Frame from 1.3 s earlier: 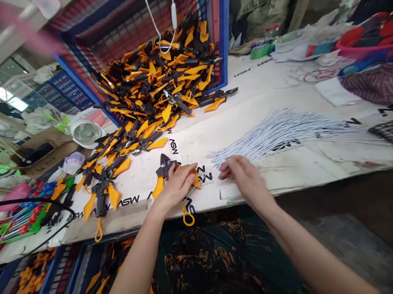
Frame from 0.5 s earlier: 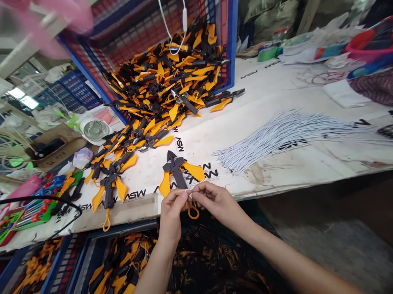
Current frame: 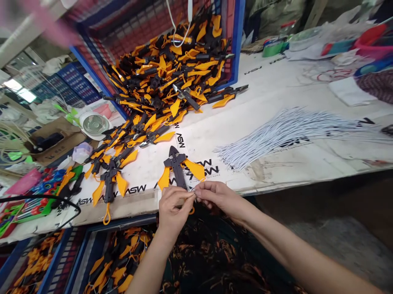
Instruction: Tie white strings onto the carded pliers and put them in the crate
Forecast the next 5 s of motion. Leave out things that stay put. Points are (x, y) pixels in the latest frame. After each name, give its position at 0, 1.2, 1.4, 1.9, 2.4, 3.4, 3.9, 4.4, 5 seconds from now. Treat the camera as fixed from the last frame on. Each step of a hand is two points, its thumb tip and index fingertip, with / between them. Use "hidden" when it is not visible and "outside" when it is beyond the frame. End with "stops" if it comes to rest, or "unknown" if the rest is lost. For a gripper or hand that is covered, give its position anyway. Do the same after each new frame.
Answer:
black and orange winged pliers: (178, 170) (178, 170) (178, 170) (178, 170) (178, 170) (177, 168) (129, 247) (93, 258) (151, 175)
white string: (193, 192) (195, 195) (194, 195) (190, 197) (192, 197) (176, 263) outside hidden hidden
left hand: (193, 195)/(194, 196) (191, 192)/(193, 195) (189, 196)/(192, 201) (186, 199)/(191, 199) (187, 198)/(189, 199) (181, 180)/(173, 173) (130, 268)/(121, 257) (98, 256)/(91, 248) (151, 192)/(146, 182)
right hand: (193, 191)/(195, 195) (196, 194)/(198, 197) (196, 198)/(198, 201) (191, 197)/(194, 202) (195, 197)/(198, 202) (242, 161)/(234, 158) (233, 168)/(232, 167) (231, 166)/(230, 165) (235, 160)/(230, 160)

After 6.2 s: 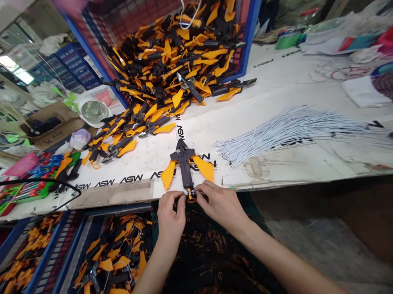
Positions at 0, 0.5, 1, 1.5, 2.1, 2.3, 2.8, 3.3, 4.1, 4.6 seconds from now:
white string: (192, 192) (192, 192) (191, 191) (192, 193) (191, 190) (184, 191) (154, 190) (169, 189) (169, 189) (160, 193)
left hand: (182, 195)/(185, 194) (189, 198)/(188, 198) (192, 198)/(188, 192) (193, 197)/(190, 192) (193, 192)/(195, 196) (180, 191)/(182, 194) (151, 192)/(154, 192) (163, 192)/(167, 191) (167, 191)/(168, 190) (151, 194)/(152, 198)
right hand: (199, 190)/(197, 192) (198, 190)/(197, 192) (197, 191)/(195, 194) (197, 191)/(195, 193) (197, 189)/(192, 189) (192, 192)/(186, 187) (161, 192)/(156, 192) (176, 182)/(177, 185) (173, 186)/(175, 189) (170, 192)/(167, 185)

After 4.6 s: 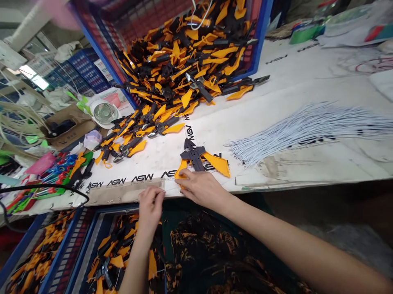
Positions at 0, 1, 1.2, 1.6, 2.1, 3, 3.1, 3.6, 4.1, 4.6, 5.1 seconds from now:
white string: (171, 191) (176, 195) (179, 195) (180, 196) (180, 198) (181, 200) (180, 199) (178, 199) (176, 199) (177, 206) (219, 185)
left hand: (162, 192)/(164, 196) (173, 198)/(179, 195) (176, 198)/(179, 196) (178, 199)/(182, 197) (179, 197)/(178, 203) (179, 200)/(180, 205) (179, 200)/(180, 206) (178, 201)/(176, 204) (176, 204)/(175, 195) (170, 205)/(170, 210) (219, 193)/(216, 174)
right hand: (182, 191)/(178, 184) (175, 195)/(176, 197) (177, 193)/(180, 198) (178, 194)/(183, 199) (183, 197)/(180, 201) (184, 199)/(185, 202) (183, 198)/(186, 203) (179, 198)/(181, 204) (180, 199)/(184, 205) (184, 203)/(184, 207) (224, 185)/(221, 186)

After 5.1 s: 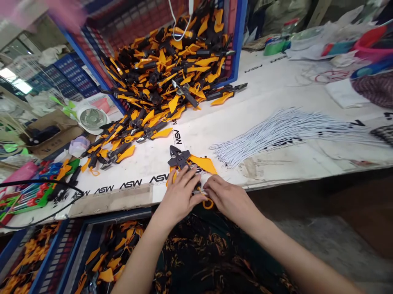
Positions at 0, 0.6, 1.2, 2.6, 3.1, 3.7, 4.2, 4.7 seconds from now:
white string: (203, 189) (210, 182) (184, 216) (209, 208) (206, 217) (203, 218) (226, 179) (202, 187)
left hand: (204, 197)/(201, 178) (187, 188)/(191, 187) (193, 174)/(195, 178) (199, 174)/(198, 178) (199, 173)/(198, 179) (203, 174)/(204, 166) (196, 167)/(200, 159) (197, 186)/(200, 188)
right hand: (208, 189)/(206, 190) (237, 173)/(231, 173) (196, 209)/(187, 203) (219, 192)/(210, 192) (216, 187)/(206, 188) (210, 176)/(208, 179) (264, 157)/(266, 164) (205, 187)/(203, 188)

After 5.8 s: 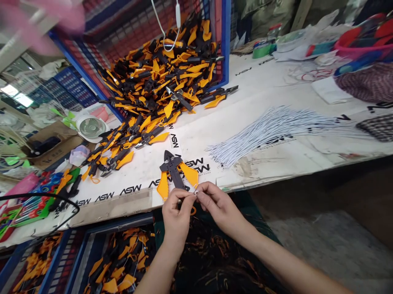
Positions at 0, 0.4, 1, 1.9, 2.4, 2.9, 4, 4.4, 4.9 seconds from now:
black and orange winged pliers: (174, 172) (174, 172) (174, 172) (174, 172) (174, 172) (175, 172) (108, 243) (103, 268) hidden
white string: (195, 193) (195, 198) (196, 197) (194, 197) (189, 198) (189, 202) (122, 278) hidden hidden
left hand: (193, 193)/(193, 197) (192, 195)/(193, 199) (191, 195)/(193, 199) (189, 199)/(192, 201) (184, 197)/(185, 201) (184, 206)/(187, 209) (117, 246)/(106, 238) (107, 248)/(102, 244) (115, 172)/(109, 165)
right hand: (197, 191)/(197, 196) (194, 197)/(197, 204) (198, 196)/(200, 199) (195, 196)/(198, 202) (192, 196)/(197, 205) (191, 200)/(195, 208) (232, 156)/(229, 155) (231, 160)/(231, 158) (230, 158)/(230, 159)

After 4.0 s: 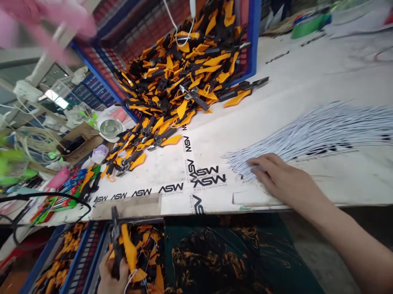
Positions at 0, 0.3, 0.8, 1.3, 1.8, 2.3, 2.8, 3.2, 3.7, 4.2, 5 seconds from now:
black and orange winged pliers: (119, 243) (114, 264) hidden hidden hidden hidden hidden hidden hidden hidden hidden
black and orange winged pliers: (131, 160) (131, 160) (128, 160) (126, 182) (185, 187) (186, 186) (192, 182) stops
white string: hidden hidden hidden hidden (230, 194) (268, 181) (259, 196) (252, 200) (275, 202) (279, 202) (279, 197)
left hand: (126, 247)/(117, 237) (119, 246)/(115, 241) (128, 172)/(123, 164) (111, 187)/(112, 183) (173, 159)/(173, 162) (218, 214)/(212, 211) (204, 215)/(206, 209) (203, 221)/(202, 220) (211, 223)/(206, 216) (211, 223)/(206, 215) (204, 212)/(207, 221)
right hand: (255, 168)/(251, 165) (253, 172)/(253, 169) (252, 170)/(252, 170) (258, 167)/(251, 163) (236, 198)/(228, 194) (227, 206)/(225, 206) (208, 214)/(209, 220) (210, 215)/(210, 215) (217, 214)/(212, 214) (214, 215)/(211, 216) (207, 215)/(201, 211)

